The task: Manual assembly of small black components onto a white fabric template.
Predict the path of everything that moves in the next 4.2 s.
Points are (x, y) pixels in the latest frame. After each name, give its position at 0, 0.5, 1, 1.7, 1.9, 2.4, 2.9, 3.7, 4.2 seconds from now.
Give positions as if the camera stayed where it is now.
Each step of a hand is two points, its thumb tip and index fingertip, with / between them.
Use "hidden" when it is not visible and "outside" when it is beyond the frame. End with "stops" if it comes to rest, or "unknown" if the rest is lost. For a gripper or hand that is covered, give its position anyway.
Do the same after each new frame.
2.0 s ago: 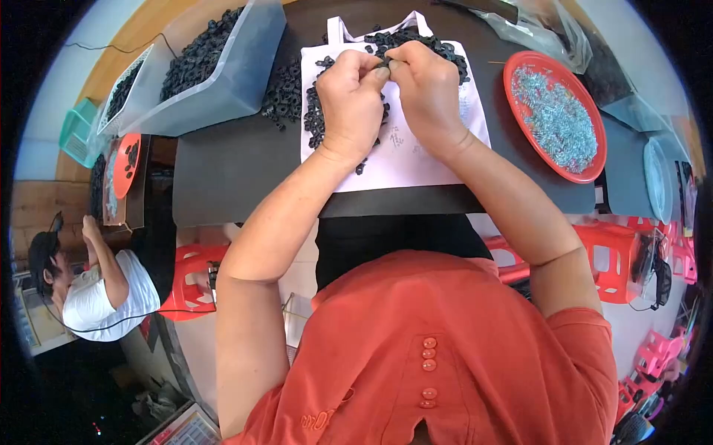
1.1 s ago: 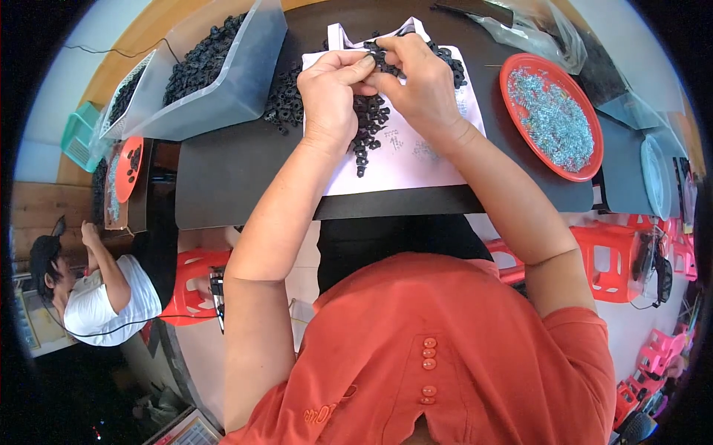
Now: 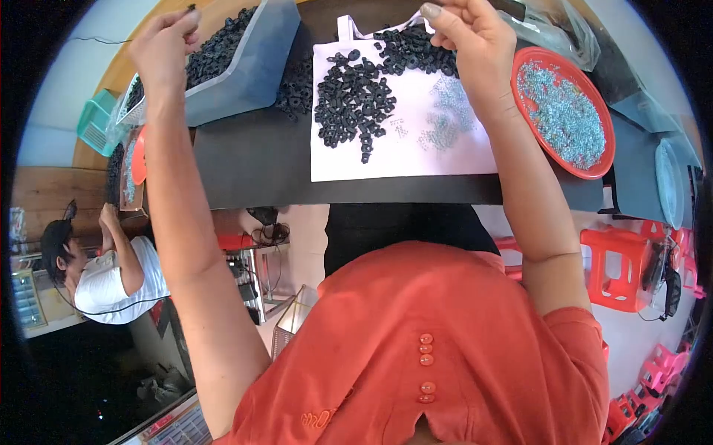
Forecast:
left hand: (189, 11)/(184, 14) (358, 49)/(359, 42) (357, 54)/(355, 46) (389, 126)/(392, 114) (392, 125)/(395, 117) (399, 124)/(405, 112) (393, 113)/(398, 104) (409, 41)/(419, 52) (403, 80)/(398, 75)
right hand: (427, 10)/outside (429, 15)/(431, 7) (415, 41)/(419, 34) (421, 22)/(426, 14) (414, 28)/(419, 21) (418, 44)/(421, 36) (432, 57)/(434, 50) (431, 47)/(426, 46) (438, 44)/(434, 44)

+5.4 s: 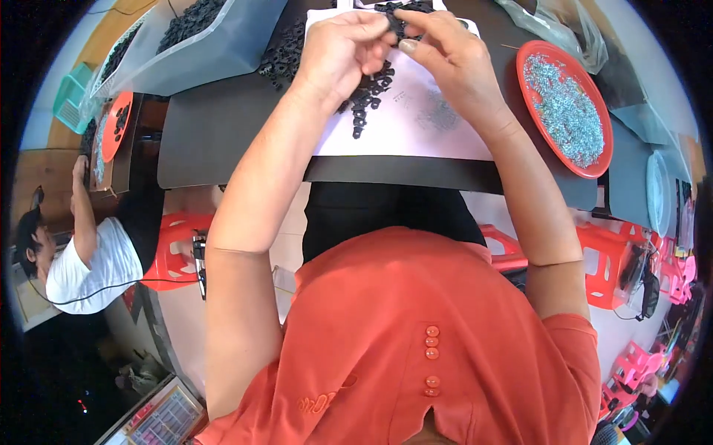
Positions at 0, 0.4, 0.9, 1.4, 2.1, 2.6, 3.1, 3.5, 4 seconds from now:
small black plastic component: (394, 23) (354, 4) (361, 6) (366, 8) (380, 13) (360, 9) (356, 1) (369, 9) (401, 26)
left hand: (381, 20)/(388, 27) (341, 2)/(343, 6) (350, 5)/(357, 10) (356, 8)/(364, 11) (371, 11)/(379, 12) (347, 6)/(359, 10) (343, 2)/(353, 3) (363, 9)/(365, 7) (392, 26)/(395, 24)
right hand: (408, 44)/(398, 22) (402, 68)/(396, 63) (401, 75)/(390, 69) (394, 81)/(389, 74) (372, 62)/(374, 61) (387, 85)/(383, 77) (351, 62)/(348, 57) (385, 34)/(382, 26) (415, 22)/(402, 16)

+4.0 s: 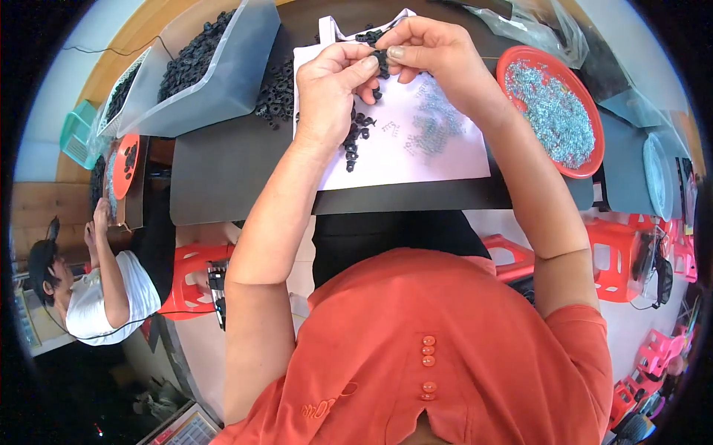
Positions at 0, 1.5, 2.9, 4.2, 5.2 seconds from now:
left hand: (373, 59)/(376, 55) (380, 68)/(382, 64) (381, 75)/(373, 75) (373, 61)/(382, 68) (353, 23)/(354, 10)
right hand: (392, 51)/(381, 47) (394, 57)/(382, 56) (380, 76)/(386, 63) (383, 76)/(398, 66) (438, 18)/(433, 15)

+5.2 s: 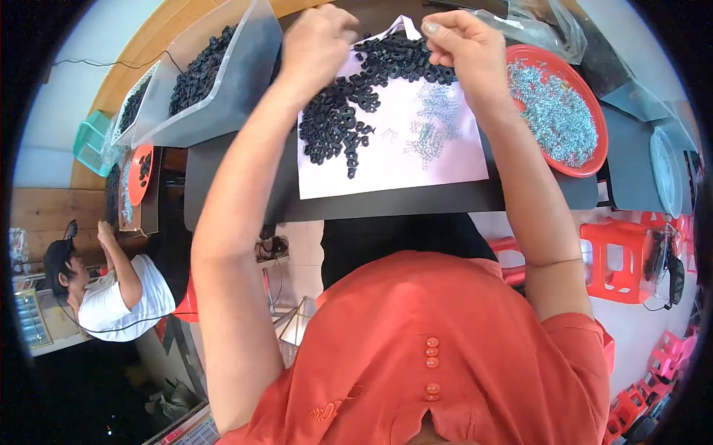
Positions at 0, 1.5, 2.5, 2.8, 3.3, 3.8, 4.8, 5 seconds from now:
small black plastic component: hidden hidden hidden hidden (384, 84) (393, 71) (386, 79) (386, 79)
left hand: (350, 33)/(351, 20) (385, 136)/(389, 123) (371, 44)/(386, 51) (391, 78)/(378, 71) (376, 87)/(376, 80) (383, 67)/(385, 62) (390, 86)/(384, 57) (388, 86)/(383, 56)
right hand: (430, 23)/(426, 21) (411, 33)/(411, 38) (393, 50)/(388, 46) (406, 37)/(406, 36) (407, 39)/(408, 38) (398, 58)/(396, 54) (391, 68)/(393, 64) (393, 68)/(394, 65)

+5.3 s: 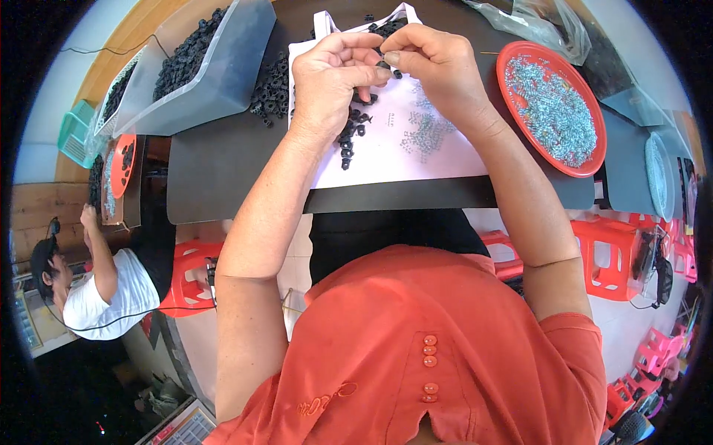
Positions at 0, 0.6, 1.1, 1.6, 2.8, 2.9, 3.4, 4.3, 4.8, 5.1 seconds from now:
small black plastic component: (383, 66) (381, 54) (362, 40) (362, 38) (341, 35) (340, 36) (327, 33) (374, 49) stops
left hand: (383, 71)/(379, 43) (369, 51)/(373, 41) (355, 40)/(361, 42) (353, 38)/(360, 40) (331, 32)/(336, 37) (329, 30)/(335, 36) (318, 30)/(331, 34) (369, 51)/(371, 49) stops
right hand: (390, 56)/(388, 54) (377, 66)/(374, 47) (409, 65)/(407, 61) (402, 69)/(401, 66) (388, 127)/(384, 124) (387, 129)/(381, 125) (321, 99)/(323, 90) (384, 35)/(376, 40) (379, 42)/(380, 47) (385, 46)/(384, 44)

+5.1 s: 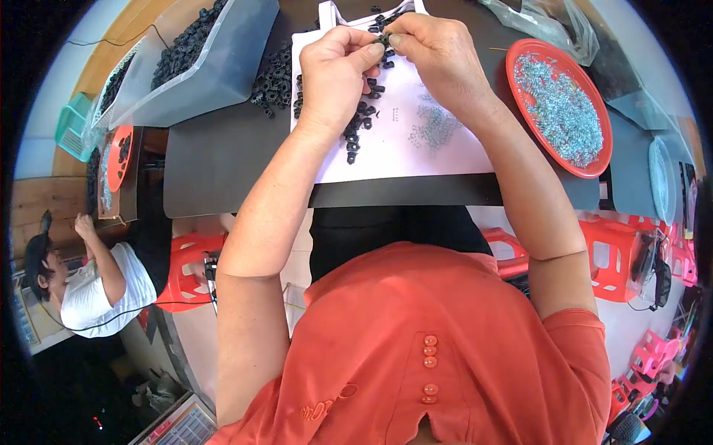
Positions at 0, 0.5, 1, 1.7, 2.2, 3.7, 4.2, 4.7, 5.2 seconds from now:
left hand: (378, 46)/(380, 46) (383, 52)/(381, 52) (381, 56)/(379, 57) (376, 44)/(381, 48) (335, 14)/(336, 15) (360, 9)/(373, 18) (361, 5)/(377, 17) outside (516, 43)/(535, 32)
right hand: (394, 36)/(392, 35) (394, 48)/(394, 45) (391, 50)/(389, 42) (383, 57)/(396, 45) (369, 52)/(380, 11) (394, 32)/(399, 16) (413, 20)/(416, 17) (406, 8)/(401, 12) (402, 12)/(398, 12)

